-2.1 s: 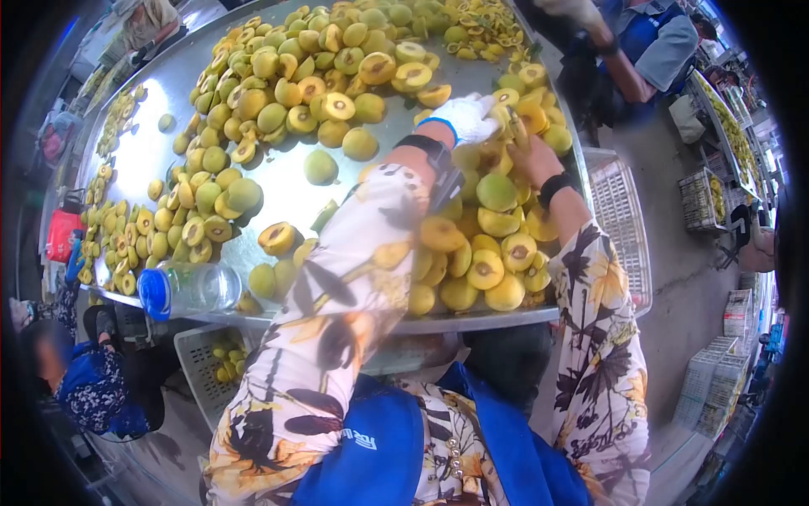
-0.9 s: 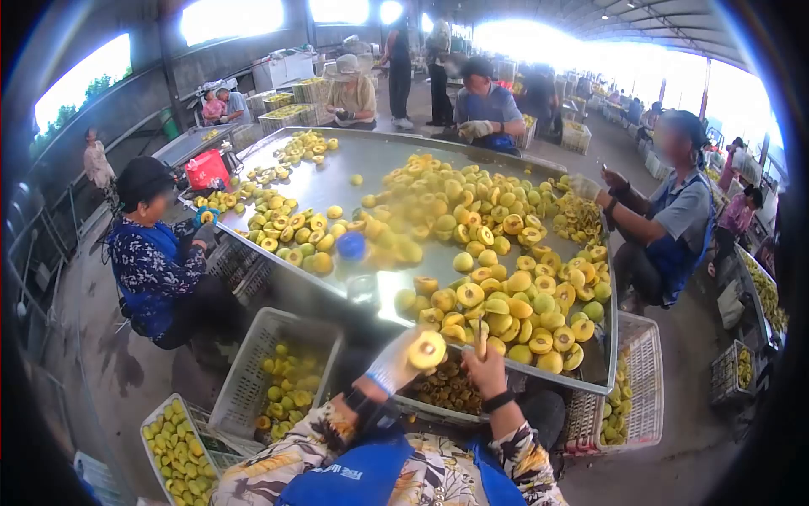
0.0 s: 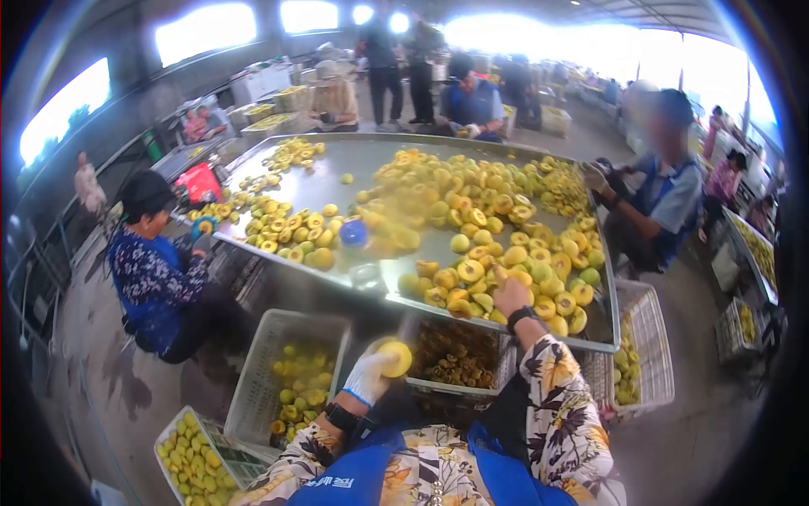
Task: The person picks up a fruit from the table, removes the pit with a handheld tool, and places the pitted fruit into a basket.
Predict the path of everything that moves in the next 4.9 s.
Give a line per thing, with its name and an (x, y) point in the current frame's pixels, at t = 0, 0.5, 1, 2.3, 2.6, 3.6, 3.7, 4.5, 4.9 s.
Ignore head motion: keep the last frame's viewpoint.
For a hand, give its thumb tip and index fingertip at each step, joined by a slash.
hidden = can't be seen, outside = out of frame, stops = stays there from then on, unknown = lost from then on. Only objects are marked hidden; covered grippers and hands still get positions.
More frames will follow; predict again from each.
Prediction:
wooden-handled pitting tool: (501, 275) (460, 354) (473, 338) (456, 357) (453, 361) (451, 356) stops
yellow peach half: (394, 359) (449, 350) (448, 344) (456, 334) (456, 344) (456, 340) (459, 340) (461, 340) (465, 332)
left hand: (393, 355)/(395, 342) (437, 337)/(447, 337) (436, 326)/(449, 329) (450, 321)/(454, 321) (450, 325)/(457, 328) (451, 318)/(459, 325) (455, 317)/(459, 324) (459, 316)/(464, 326) (461, 312)/(465, 317)
right hand: (494, 289)/(502, 287) (449, 363)/(457, 357) (462, 353)/(477, 340) (450, 373)/(456, 370) (448, 379)/(453, 374) (445, 374)/(452, 371) (445, 374)/(450, 372) (444, 378)/(442, 374) (448, 371)/(446, 364)

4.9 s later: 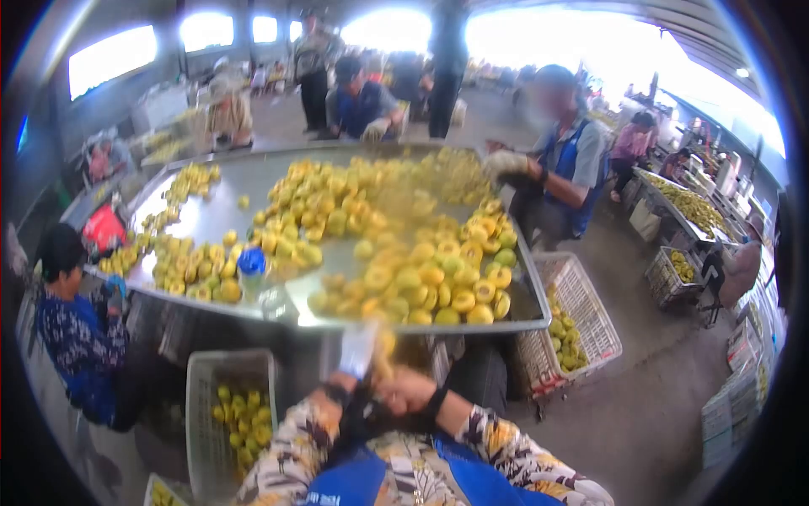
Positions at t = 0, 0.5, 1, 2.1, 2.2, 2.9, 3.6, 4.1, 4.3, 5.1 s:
wooden-handled pitting tool: (382, 367) (371, 314) (372, 365) (384, 361) (380, 362) (391, 361) (390, 366) (419, 353) (419, 350) (392, 337)
yellow peach half: (386, 343) (371, 294) (375, 346) (383, 333) (378, 329) hidden hidden hidden hidden hidden
yellow peach half: (375, 317) (375, 317) (375, 317) (375, 317) (375, 317) (375, 317) (375, 317) (382, 316) (376, 310) (374, 347)
left hand: (376, 324)/(381, 328) (362, 276)/(365, 284) (362, 324)/(374, 333) (369, 314)/(382, 321) (361, 312)/(376, 319) (311, 335)/(305, 328) (386, 347)/(379, 355) (383, 309)/(375, 302) (374, 298)/(366, 298) (357, 327)/(371, 332)
right hand: (378, 387)/(374, 380) (365, 333)/(370, 339) (365, 388)/(368, 384) (375, 384)/(374, 379) (373, 386)/(370, 378) (386, 380)/(389, 379) (385, 384)/(387, 385) (407, 367)/(410, 369) (408, 362)/(412, 363) (377, 349)/(381, 347)

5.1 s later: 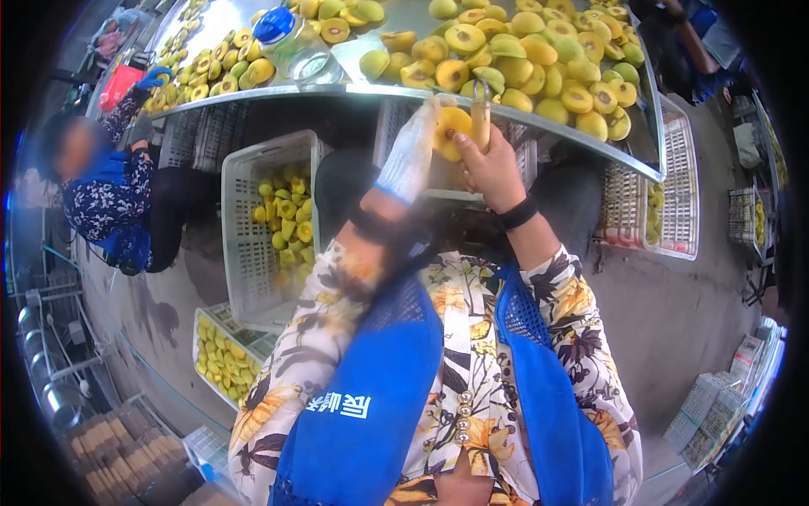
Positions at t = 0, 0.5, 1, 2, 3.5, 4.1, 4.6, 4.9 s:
wooden-handled pitting tool: (480, 121) (458, 160) (461, 166) (463, 180) (491, 154) (512, 138) (497, 98) (476, 127)
yellow peach half: (453, 132) (447, 133) (449, 138) (449, 153) hidden hidden hidden hidden
yellow peach half: (417, 76) (417, 76) (417, 76) (417, 76) hidden (421, 58) (456, 116) (455, 131)
left hand: (429, 99)/(450, 109) (423, 116)/(445, 119) (435, 122)/(446, 121) (426, 117)/(452, 133) (435, 73)/(414, 61) (429, 58)/(411, 47) (448, 99)/(455, 103) (445, 120)/(463, 128)
right hand: (456, 135)/(461, 132) (455, 186)/(474, 181) (462, 191)/(477, 188) (454, 210)/(448, 203) (483, 167)/(493, 161) (498, 151)/(508, 144) (472, 118)/(476, 105) (464, 148)/(473, 128)

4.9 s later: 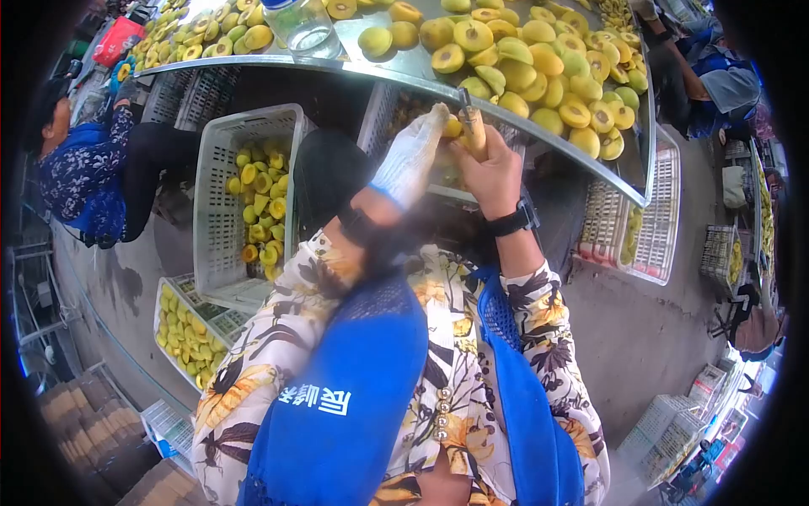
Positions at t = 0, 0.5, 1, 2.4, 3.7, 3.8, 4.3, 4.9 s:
wooden-handled pitting tool: (471, 125) (476, 138) (452, 158) (441, 179) (438, 139) (429, 131) (441, 141) (435, 157)
yellow peach half: (450, 126) (430, 138) (436, 140) (450, 157) hidden hidden hidden hidden
yellow-green peach half: (375, 40) (375, 40) (375, 40) (375, 40) (395, 75) (401, 93) (435, 118) (437, 133)
left hand: (442, 113)/(458, 124) (413, 109)/(431, 120) (424, 111)/(434, 112) (448, 119)/(455, 132) (382, 43)/(404, 53) (385, 60)/(408, 69) (427, 92)/(440, 93) (438, 104)/(445, 112)
right hand: (455, 145)/(468, 126) (452, 146)/(466, 149) (442, 184)/(461, 180) (422, 208)/(426, 202) (433, 161)/(445, 154) (426, 156)/(441, 149) (439, 172)/(453, 170) (435, 187)/(443, 179)

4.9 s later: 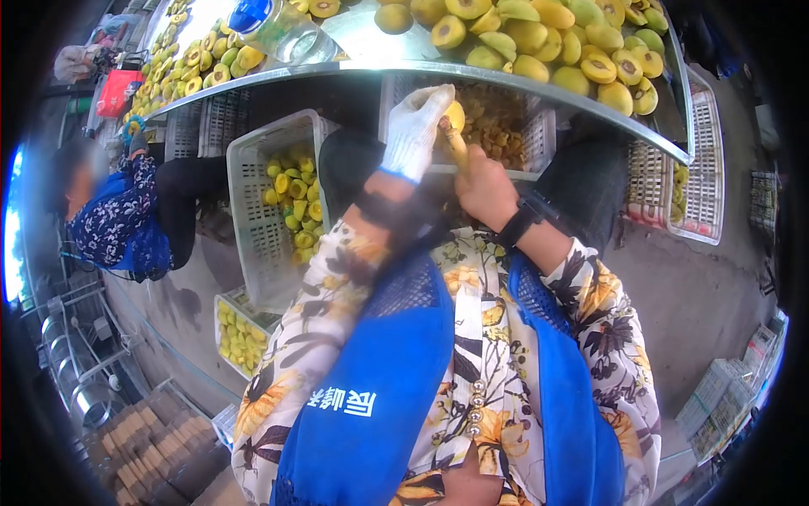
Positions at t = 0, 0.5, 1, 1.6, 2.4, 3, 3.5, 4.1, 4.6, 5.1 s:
wooden-handled pitting tool: (455, 143) (456, 154) (454, 167) (485, 139) (487, 79) (475, 123) (474, 141) (473, 150) (473, 166) (484, 140)
yellow peach half: (447, 32) (447, 32) (447, 32) (447, 32) (450, 81) (435, 109) (454, 122) (468, 123) (456, 125) (444, 128)
left hand: (443, 88)/(454, 94) (454, 92)/(464, 109) (451, 92)/(459, 109) (290, 101)/(268, 100) (441, 101)/(450, 76) (404, 85)/(432, 90) (434, 97)/(450, 94) (460, 103)/(467, 102) (473, 111)/(472, 119) (430, 86)/(460, 114)
right hand: (460, 174)/(468, 164) (454, 184)/(457, 184) (444, 199)/(447, 193) (474, 158)/(490, 154) (467, 87)/(469, 86) (474, 142)/(483, 126) (469, 168)/(483, 157) (470, 182)/(481, 173) (463, 193)/(468, 187) (476, 159)/(488, 148)

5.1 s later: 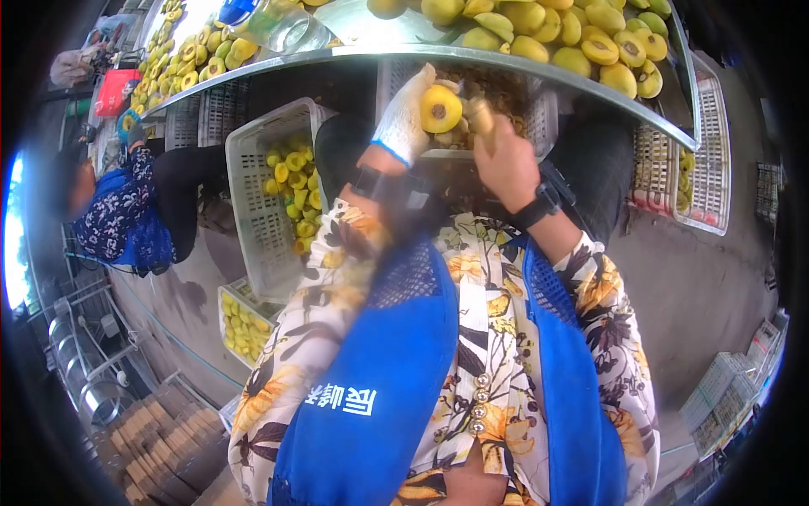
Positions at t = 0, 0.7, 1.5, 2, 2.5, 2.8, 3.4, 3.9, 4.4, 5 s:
wooden-handled pitting tool: (482, 120) (471, 114) (473, 103) (464, 124) (459, 131) (461, 118) (457, 129) (463, 119) (463, 135) (458, 138)
yellow peach half: (440, 109) (437, 119) (438, 90) (444, 100) (452, 112) (448, 96) (446, 114) (448, 98) (454, 110) (450, 110)
left hand: (424, 66)/(456, 94) (398, 66)/(443, 94) (393, 71)/(428, 71) (403, 68)/(445, 75) (443, 81)/(455, 87) (430, 69)/(445, 72) (442, 93)/(448, 88) (435, 83)/(441, 74) (445, 84)/(454, 84) (425, 69)/(450, 85)
right hand: (474, 140)/(486, 129) (445, 132)/(452, 138) (451, 121)/(454, 129) (456, 149)/(478, 143) (465, 165)/(476, 157) (463, 145)/(476, 139) (468, 163)/(476, 152) (472, 148)/(479, 140) (467, 163)/(474, 151) (450, 162)/(454, 164)

